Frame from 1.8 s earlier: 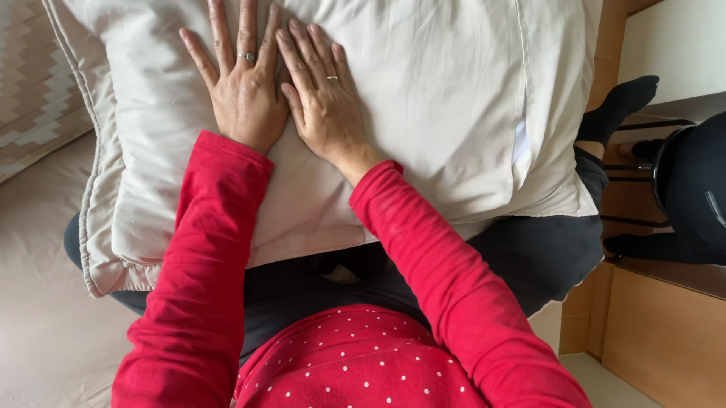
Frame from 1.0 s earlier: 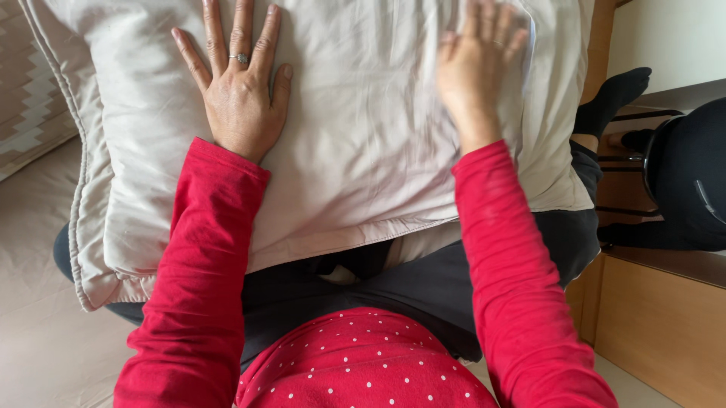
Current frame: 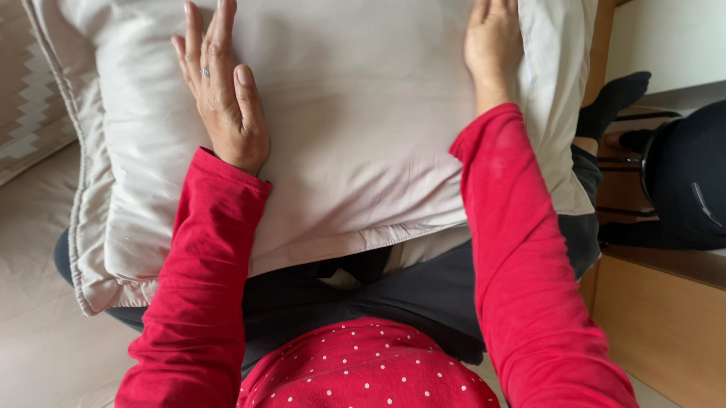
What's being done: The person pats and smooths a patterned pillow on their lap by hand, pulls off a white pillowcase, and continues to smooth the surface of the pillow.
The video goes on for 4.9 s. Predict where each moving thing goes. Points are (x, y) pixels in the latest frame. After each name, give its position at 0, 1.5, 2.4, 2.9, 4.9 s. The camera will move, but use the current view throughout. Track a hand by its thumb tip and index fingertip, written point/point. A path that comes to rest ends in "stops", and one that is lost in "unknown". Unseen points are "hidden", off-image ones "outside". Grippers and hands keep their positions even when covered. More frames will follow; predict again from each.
pillow in a beige patterned pillowcase with a plain white back: (329, 113) (350, 115) (353, 117) (352, 121) (359, 106)
left hand: (239, 69)/(226, 8) (400, 217)/(427, 179) (476, 218)/(491, 209) (460, 260)/(453, 250) unknown
right hand: outside (449, 105)/(460, 71) (517, 157)/(523, 171) (481, 175)/(488, 182) (368, 139)/(369, 97)

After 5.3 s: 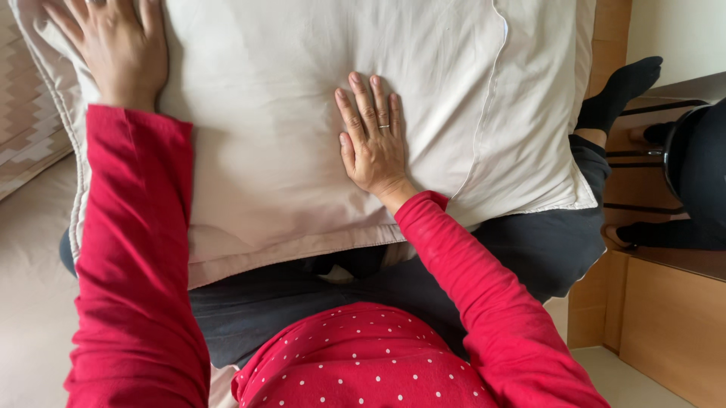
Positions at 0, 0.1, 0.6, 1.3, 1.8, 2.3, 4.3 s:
pillow in a beige patterned pillowcase with a plain white back: (329, 108) (326, 113) (327, 109) (332, 99) (327, 109) (319, 106) (338, 80)
left hand: (156, 0)/outside (167, 34)/outside (246, 142)/(230, 88) (297, 107)/(281, 50) (298, 129)/(288, 73) (241, 275)/(247, 226) (341, 49)/outside
right hand: (343, 134)/(340, 92) (345, 134)/(341, 94) (342, 154)/(330, 127) (420, 5)/outside (325, 119)/(321, 74) (491, 217)/(518, 152) (380, 56)/(384, 9)

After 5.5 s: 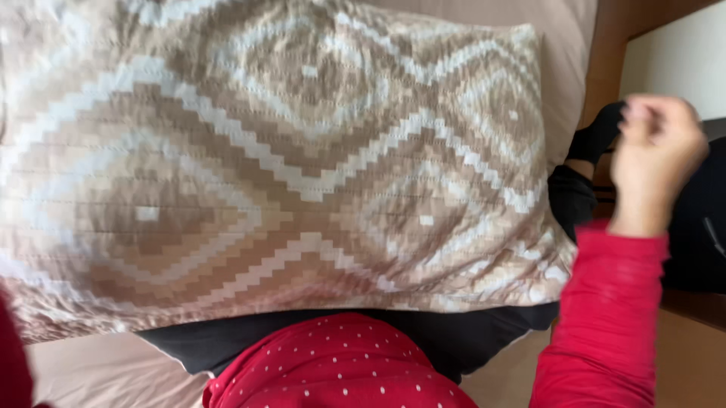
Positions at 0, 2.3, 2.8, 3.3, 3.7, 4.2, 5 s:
pillow in a beige patterned pillowcase with a plain white back: (278, 164) (290, 124) (299, 122) (297, 130) stops
left hand: (101, 56)/(108, 55) (314, 35)/outside unknown
right hand: (636, 108)/(627, 106) (465, 70)/(465, 39) (441, 59)/(449, 35) (544, 137)/(535, 142) (365, 114)/(375, 73) (427, 114)/(444, 82) (432, 138)/(456, 103)

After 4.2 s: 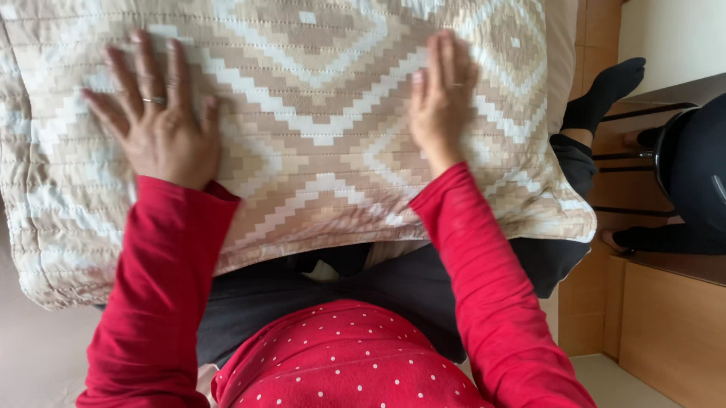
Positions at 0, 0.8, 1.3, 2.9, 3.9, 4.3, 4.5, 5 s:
left hand: (214, 85)/(168, 27) (270, 117)/(226, 74) (258, 135)/(217, 75) (93, 117)/(78, 47) unknown
right hand: (421, 67)/(437, 30) (427, 97)/(449, 58) (434, 96)/(443, 62) (500, 39)/(504, 9) (523, 18)/outside (558, 85)/(540, 99) (568, 86)/(576, 70) (287, 86)/(287, 38)

